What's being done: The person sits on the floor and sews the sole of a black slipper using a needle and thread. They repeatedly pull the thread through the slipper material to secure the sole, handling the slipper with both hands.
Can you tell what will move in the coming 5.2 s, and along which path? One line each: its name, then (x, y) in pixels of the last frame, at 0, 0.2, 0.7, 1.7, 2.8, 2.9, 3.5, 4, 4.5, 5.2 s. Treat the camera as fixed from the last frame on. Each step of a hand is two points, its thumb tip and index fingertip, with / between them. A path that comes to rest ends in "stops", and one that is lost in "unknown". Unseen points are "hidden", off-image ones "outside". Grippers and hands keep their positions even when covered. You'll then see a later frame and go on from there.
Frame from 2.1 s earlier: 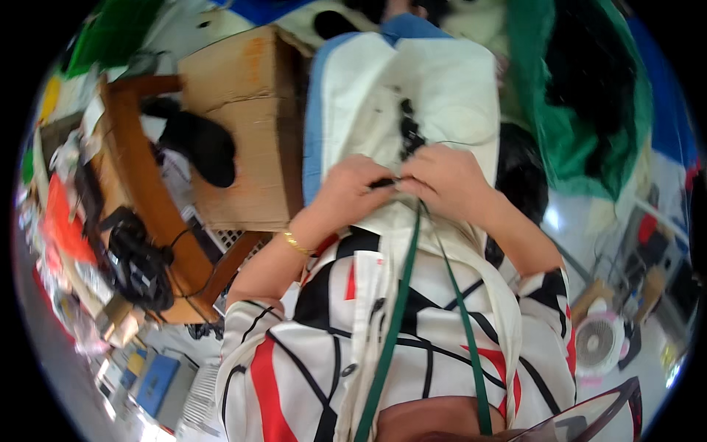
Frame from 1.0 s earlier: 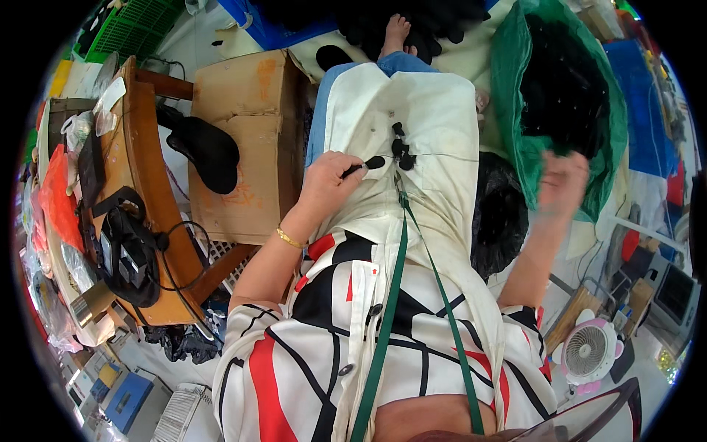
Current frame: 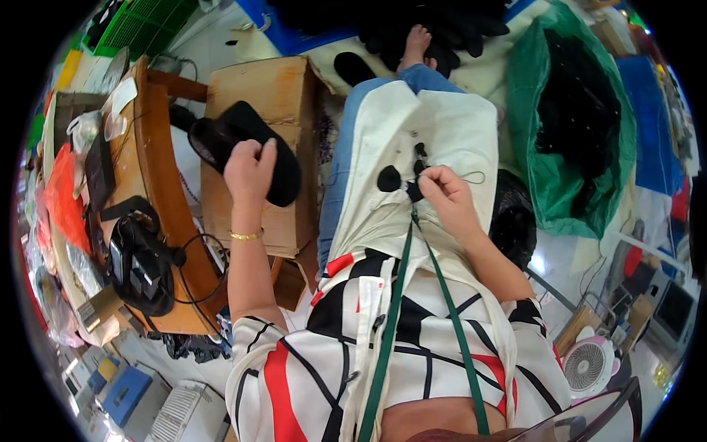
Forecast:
black slipper: (252, 149) (353, 158) (398, 187) (389, 176) (390, 175) (392, 174) (391, 173) (389, 174) (387, 149) (437, 162)
needle with black thread: (418, 179) (424, 179) (439, 147) (511, 200) (403, 181) (402, 180) (403, 180) (397, 170) (446, 132) (558, 206)
small black bow with rhinestone: (389, 179) (389, 179) (389, 179) hidden hidden hidden hidden hidden (391, 163) (427, 169)
left hand: (274, 142)/(262, 156) (357, 140)/(342, 153) (406, 186)/(401, 195) (393, 169)/(389, 160) (396, 178)/(391, 168) (397, 179)/(392, 167) (392, 170)/(387, 166) (399, 178)/(399, 174) (406, 167)/(393, 166) (429, 175)/(419, 163)
right hand: (422, 182)/(420, 182) (429, 186)/(426, 183) (447, 151)/(443, 149) (525, 201)/(527, 194) (410, 186)/(407, 188) (410, 186)/(407, 187) (410, 189)/(406, 184) (406, 182)/(409, 176) (450, 144)/(449, 144) (578, 204)/(575, 207)

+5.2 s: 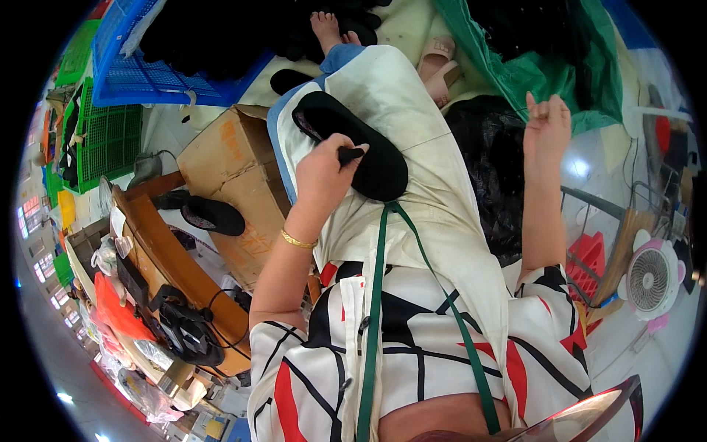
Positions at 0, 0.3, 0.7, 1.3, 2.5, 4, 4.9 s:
needle with black thread: (532, 108) (571, 110) (431, 135) (372, 168) (373, 167) (390, 169) (356, 155)
small black bow with rhinestone: (350, 155) (359, 166) (360, 170) (366, 168) (368, 169) (384, 162) (351, 174)
left hand: (363, 156)/(349, 149) (373, 170)/(356, 163) (356, 166)/(360, 165) (356, 165)/(363, 168) (360, 165)/(364, 162) (380, 170)/(380, 168) (349, 182)/(346, 178)
right hand: (555, 95)/(553, 100) (579, 104)/(578, 107) (438, 140)/(434, 137) (386, 173)/(380, 168) (385, 173)/(382, 174) (391, 171)/(386, 162) (362, 160)/(359, 158)

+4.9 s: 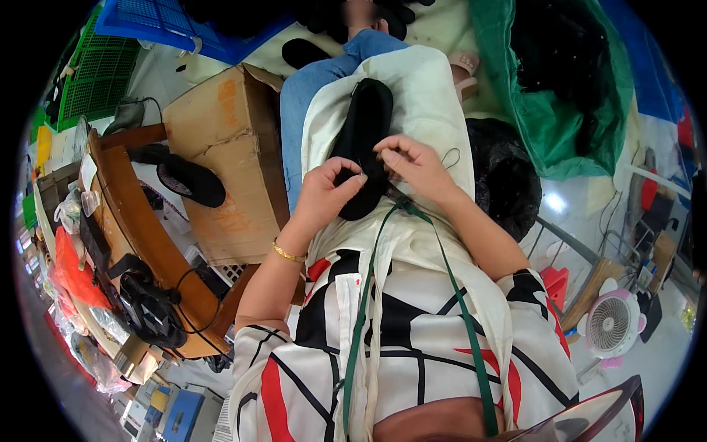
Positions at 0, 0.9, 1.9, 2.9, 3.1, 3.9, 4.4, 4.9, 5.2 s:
needle with black thread: (377, 152) (590, 166) (369, 184) (352, 178) (349, 179) (581, 87) (374, 149) (370, 188) (369, 188)
small black bow with rhinestone: (366, 170) (365, 197) (364, 189) stops
left hand: (363, 178)/(359, 173) (359, 203)/(361, 195) (355, 199)/(361, 191) (356, 201)/(364, 191) (356, 202)/(361, 193) (355, 193)/(358, 185) (357, 188)/(357, 178) (355, 194)/(355, 186) (354, 193)/(356, 185)
right hand: (383, 160)/(379, 156) (615, 170)/(609, 175) (384, 188)/(377, 183) (366, 174)/(366, 169) (355, 176)/(359, 175) (608, 90)/(601, 89) (388, 151)/(383, 149) (384, 194)/(378, 187) (384, 192)/(377, 188)

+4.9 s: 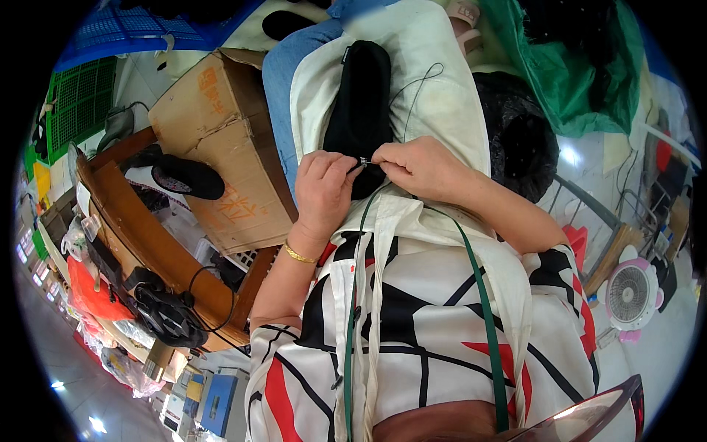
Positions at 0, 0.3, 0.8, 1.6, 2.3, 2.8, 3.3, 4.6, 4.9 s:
black slipper: (360, 116) (360, 115) (359, 115) (355, 112) (354, 120) (361, 117) (359, 117) (318, 130) (308, 128)
needle with black thread: (370, 162) (369, 162) (365, 159) (350, 153) outside outside hidden (314, 82) (301, 82)
small black bow with rhinestone: (362, 162) (363, 162) (360, 160) (358, 162) (361, 164) (362, 158) (366, 152) (293, 109) (296, 113)
left hand: (355, 170)/(353, 162) (353, 169)/(354, 161) (355, 170)/(355, 161) (351, 177)/(358, 161) (355, 172)/(354, 163) (356, 162)/(350, 157) (358, 180)/(332, 189) (294, 119)/(281, 113) (297, 123)/(282, 116)
right hand: (386, 167)/(379, 160) (386, 165)/(378, 160) (372, 167)/(380, 162) (361, 151)/(361, 146) outside unknown

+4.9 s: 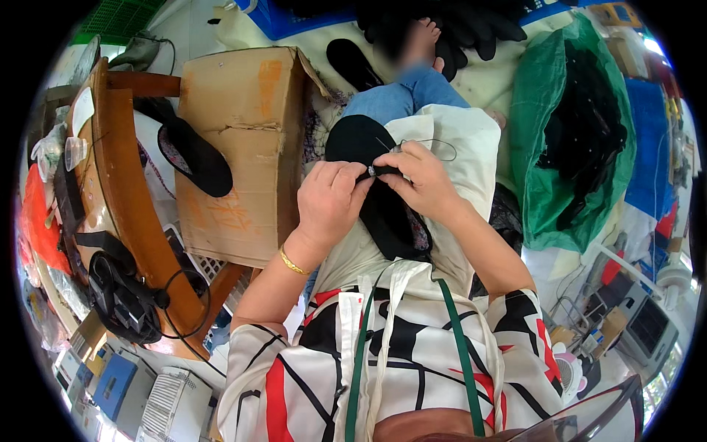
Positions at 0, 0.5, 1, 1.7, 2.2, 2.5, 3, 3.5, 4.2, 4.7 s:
needle with black thread: (388, 146) (398, 168) (380, 161) (460, 199) (435, 188) (363, 170) (359, 170) (356, 165) (356, 164) (356, 155)
small black bow with rhinestone: (371, 171) (368, 163) (364, 162) (356, 159) (353, 153) (339, 165) (344, 168) stops
left hand: (366, 180)/(363, 170) (362, 163)/(356, 156) (365, 174)/(364, 150) (366, 171)/(350, 155) (365, 154)/(342, 154) (340, 157)/(332, 158) (342, 156)/(340, 161) stops
right hand: (386, 178)/(385, 165) (386, 191)/(406, 190) (416, 145)/(399, 166) (459, 200)/(462, 201) (442, 192)/(436, 183) (374, 179)/(372, 174) (371, 177)/(368, 178) (367, 180)/(369, 173) (368, 172)/(369, 170) (361, 164)/(364, 154)

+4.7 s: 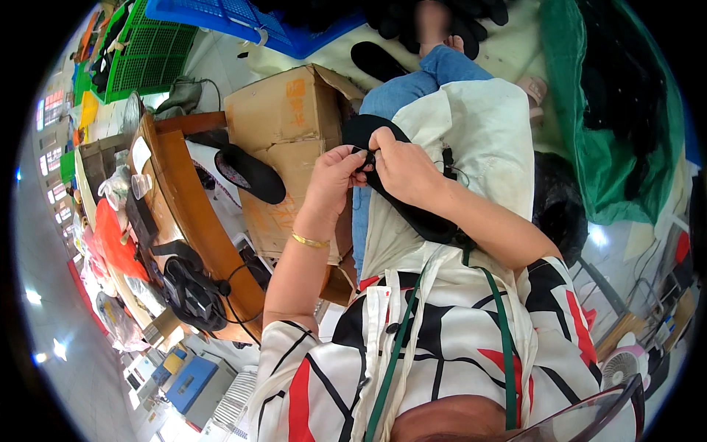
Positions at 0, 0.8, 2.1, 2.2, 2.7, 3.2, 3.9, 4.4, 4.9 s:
black slipper: (392, 186) (395, 188) (402, 181) (401, 186) (399, 183) (401, 177) (382, 200) (390, 219) (418, 223)
needle with black thread: (372, 148) (365, 98) (385, 109) (380, 114) (411, 125) (400, 125) (355, 135) (439, 184) (472, 199)
left hand: (362, 150)/(364, 155) (350, 140)/(360, 152) (380, 168)/(365, 147) (380, 164)/(366, 143) (379, 160)/(363, 137) (377, 157)/(378, 142) (363, 149)/(361, 129) (404, 177)/(415, 174) (424, 181)/(443, 170)
right hand: (379, 155)/(380, 145) (360, 107)/(362, 107) (388, 108)/(389, 118) (380, 101)/(373, 127) (419, 117)/(416, 138) (412, 103)/(403, 123) (355, 133)/(355, 153) (432, 188)/(423, 206) (473, 199)/(459, 216)

